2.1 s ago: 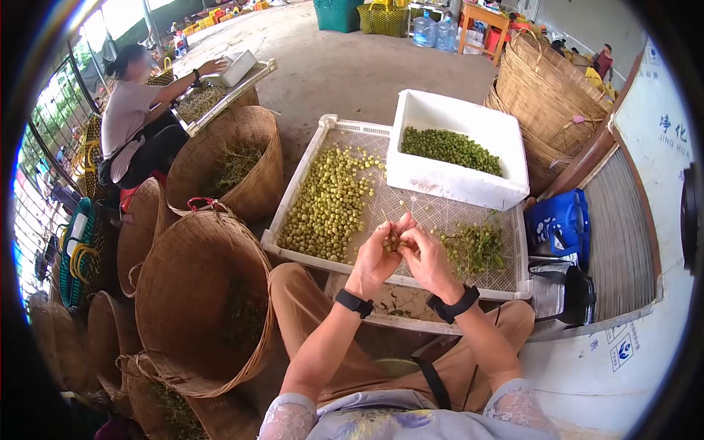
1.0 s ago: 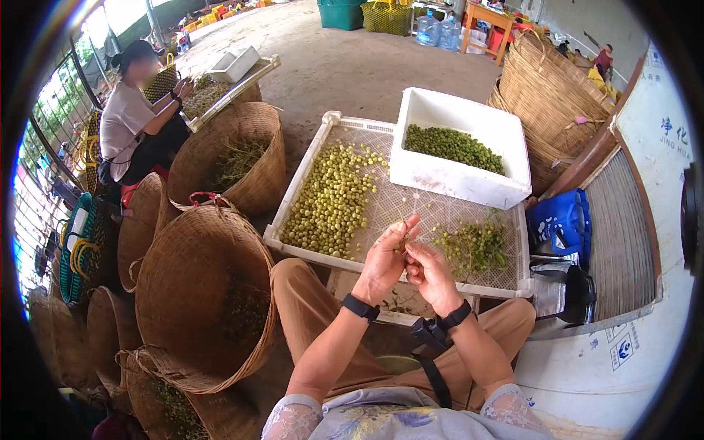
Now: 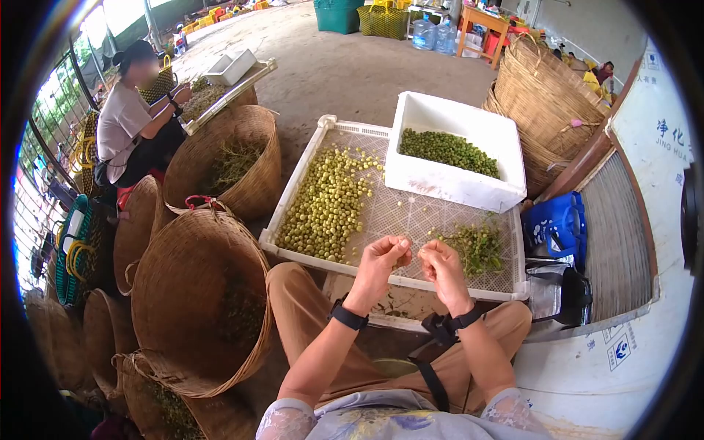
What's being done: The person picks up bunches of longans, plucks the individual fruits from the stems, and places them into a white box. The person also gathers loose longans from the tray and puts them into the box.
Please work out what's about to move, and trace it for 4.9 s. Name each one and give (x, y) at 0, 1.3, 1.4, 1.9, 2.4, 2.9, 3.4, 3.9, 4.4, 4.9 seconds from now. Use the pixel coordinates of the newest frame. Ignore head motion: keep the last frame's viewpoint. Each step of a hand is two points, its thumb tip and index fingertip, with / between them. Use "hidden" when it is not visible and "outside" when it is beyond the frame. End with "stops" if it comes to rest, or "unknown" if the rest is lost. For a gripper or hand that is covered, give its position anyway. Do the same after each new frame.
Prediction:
longan sprig with yellowish fruit: (408, 249) (408, 261) (407, 262) (411, 267) (409, 276) (408, 276) (291, 247) hidden hidden hidden
left hand: (405, 242)/(409, 246) (405, 242)/(410, 245) (405, 242)/(409, 246) (405, 247)/(408, 251) (407, 245)/(410, 253) (407, 249)/(410, 258) (287, 229)/(292, 231) (210, 154)/(214, 161) (329, 166)/(338, 168) (399, 253)/(404, 257)
right hand: (424, 253)/(425, 257) (413, 267)/(409, 270) (409, 267)/(409, 268) (420, 265)/(421, 274) (411, 270)/(411, 270) (409, 277)/(408, 282) (342, 217)/(342, 214) (421, 233)/(416, 234) (497, 231)/(492, 229) (439, 208)/(440, 206)

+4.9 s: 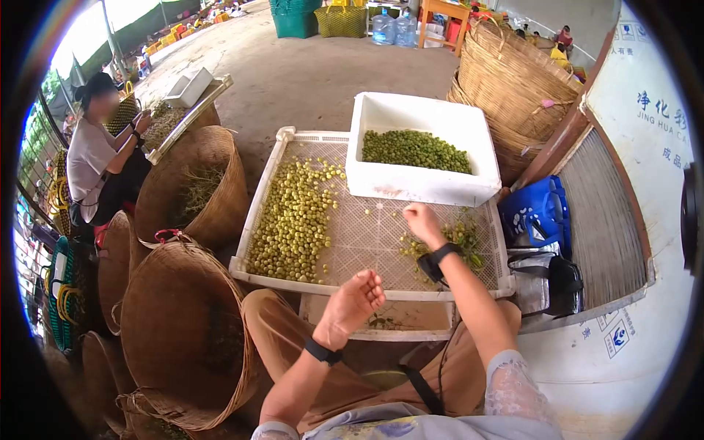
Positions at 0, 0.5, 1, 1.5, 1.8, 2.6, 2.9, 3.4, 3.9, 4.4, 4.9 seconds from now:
small longan twig: hidden hidden hidden hidden (467, 219) (420, 251) (397, 257) (365, 259) hidden hidden hidden
leafy bunch of green longans: hidden hidden hidden hidden hidden hidden hidden hidden hidden (449, 239) (474, 239)
loose yellow longan: hidden (368, 211) (334, 200) hidden hidden hidden hidden hidden hidden hidden hidden
left hand: (364, 273)/(370, 276) (337, 289)/(344, 291) (353, 292)/(360, 296) (396, 301)/(403, 307) (393, 306)/(400, 311) (417, 249)/(419, 242) (394, 248)/(402, 246) (359, 246)/(369, 253) (176, 154)/(181, 153) (336, 251)/(352, 246) (443, 248)/(442, 232)
right hand: (408, 213)/(409, 211) (373, 211)/(373, 207) (336, 199)/(336, 197) (488, 223)/(489, 226) (465, 216)/(468, 218) (419, 251)/(415, 254) (405, 264)/(396, 258) (395, 278)/(397, 276) (459, 160)/(452, 164) (449, 250)/(451, 250) (486, 212)/(479, 223)

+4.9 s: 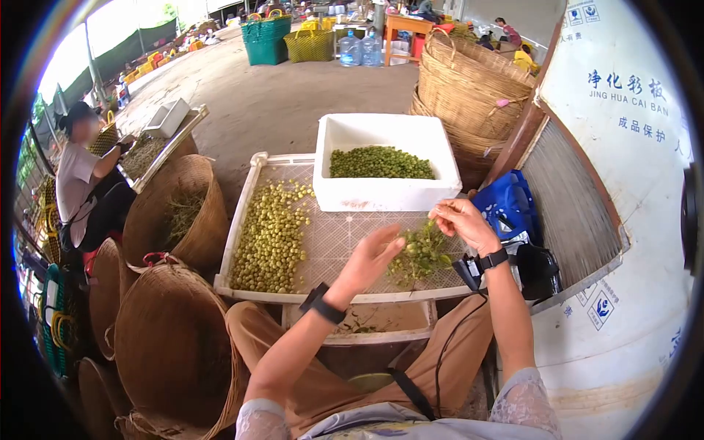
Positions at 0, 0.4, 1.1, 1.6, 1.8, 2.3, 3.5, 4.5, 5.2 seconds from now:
leafy bunch of green longans: (430, 233) (378, 234) (340, 241) (342, 243) (341, 247) (345, 260) stops
left hand: (399, 243)/(399, 230) (369, 219)/(378, 227) (318, 215)/(330, 218) (319, 222)/(330, 228) (315, 226)/(325, 231) (329, 237)/(338, 234) (334, 239)/(338, 237) (326, 237)/(335, 237) (322, 237)/(330, 236)
right hand: (438, 207)/(433, 218) (393, 214)/(388, 217) (368, 252)/(357, 251) (364, 254)/(364, 257) (368, 253)/(367, 259) (345, 243)/(343, 243) (342, 239)/(340, 241) (350, 253)/(353, 256) (352, 255)/(348, 251)

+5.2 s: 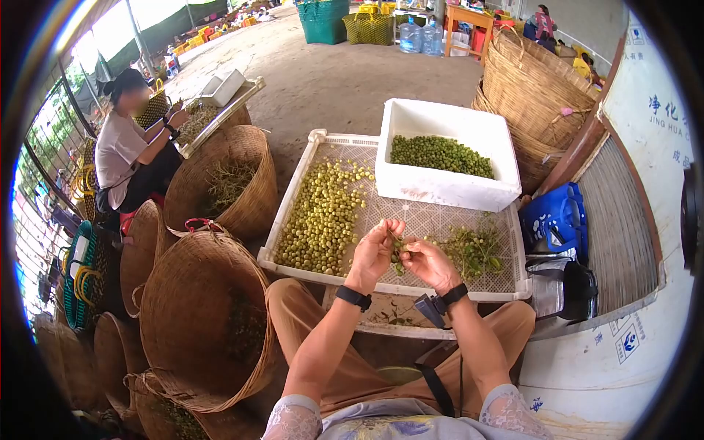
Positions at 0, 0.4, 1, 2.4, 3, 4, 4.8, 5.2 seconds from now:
left hand: (382, 224)/(390, 223) (382, 225)/(390, 225) (374, 219)/(382, 222) (381, 224)/(387, 225) (376, 222)/(382, 226) (411, 245)/(411, 235) (407, 229)/(409, 239) (408, 228)/(404, 241)
right hand: (410, 246)/(407, 242) (412, 246)/(409, 246) (409, 244)/(405, 245) (414, 244)/(416, 247) (414, 244)/(404, 244) (420, 233)/(412, 238) (418, 233)/(410, 238) (412, 239)/(409, 244)

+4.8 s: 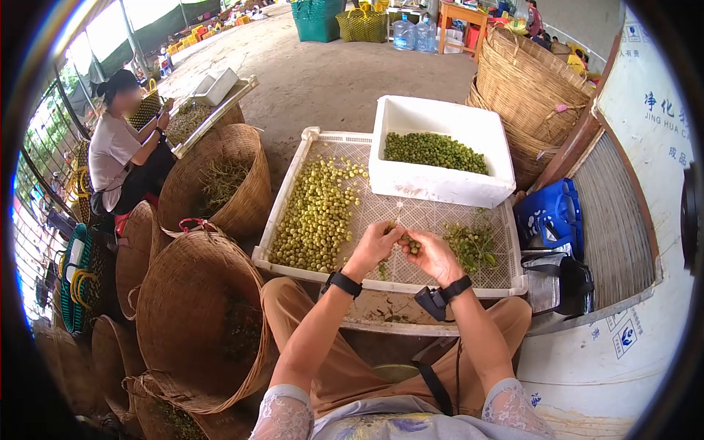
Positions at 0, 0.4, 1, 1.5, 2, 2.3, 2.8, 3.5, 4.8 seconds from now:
leafy bunch of green longans: (386, 251) (388, 252) (349, 256) (346, 277) (362, 297) (369, 303) (365, 304) (370, 292) (374, 275)
handful of green longans: (411, 245) (412, 252) hidden hidden hidden (420, 276) (417, 215) hidden hidden
left hand: (401, 226)/(403, 237) (402, 225)/(398, 238) (353, 220)/(347, 234) (352, 244)/(347, 254) (360, 258)/(357, 267) (366, 265)/(363, 275) (361, 266)/(358, 276) (349, 251)/(357, 257) (348, 248)/(358, 254)
right hand: (413, 230)/(405, 235) (406, 236)/(404, 241) (387, 241)/(394, 245) (394, 258)/(400, 259) (395, 295)/(397, 301) (421, 257)/(412, 269) (424, 194)/(412, 203) (373, 281)/(374, 287) (383, 273)/(388, 279)

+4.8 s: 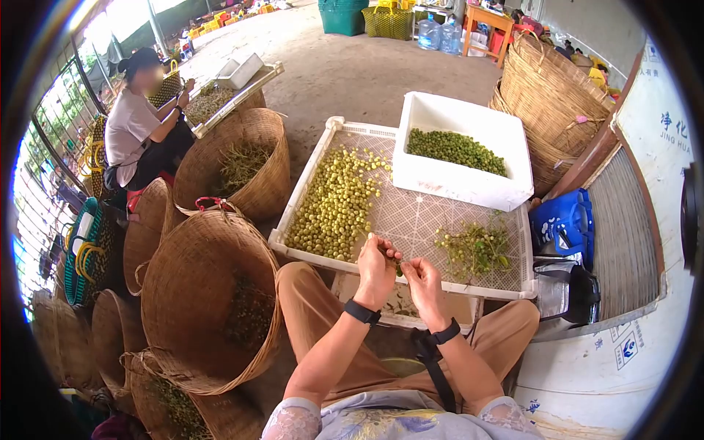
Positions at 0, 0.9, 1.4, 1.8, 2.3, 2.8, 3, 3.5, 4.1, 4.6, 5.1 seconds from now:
leafy bunch of green longans: (395, 264) (400, 268) (396, 269) (380, 263) (410, 261) (409, 261) (409, 259) (409, 263) (415, 269) (401, 281) (399, 281)
left hand: (371, 235)/(380, 243) (366, 239)/(376, 246) (360, 238)/(368, 245) (361, 223)/(368, 234) (419, 256)/(417, 263) (421, 261)/(417, 268) (418, 259)/(415, 267) (415, 262)/(414, 268) (420, 262)/(415, 272) (391, 230)/(393, 236) (392, 238)/(394, 243)
right hand: (404, 263)/(407, 269) (401, 270)/(400, 276) (401, 275)/(393, 276) (423, 271)/(414, 261) (426, 266)/(424, 263) (422, 268)/(420, 262) (421, 267)/(419, 261) (420, 268)/(422, 263) (427, 269)/(426, 267) (413, 271)/(405, 279) (404, 272)/(407, 279)

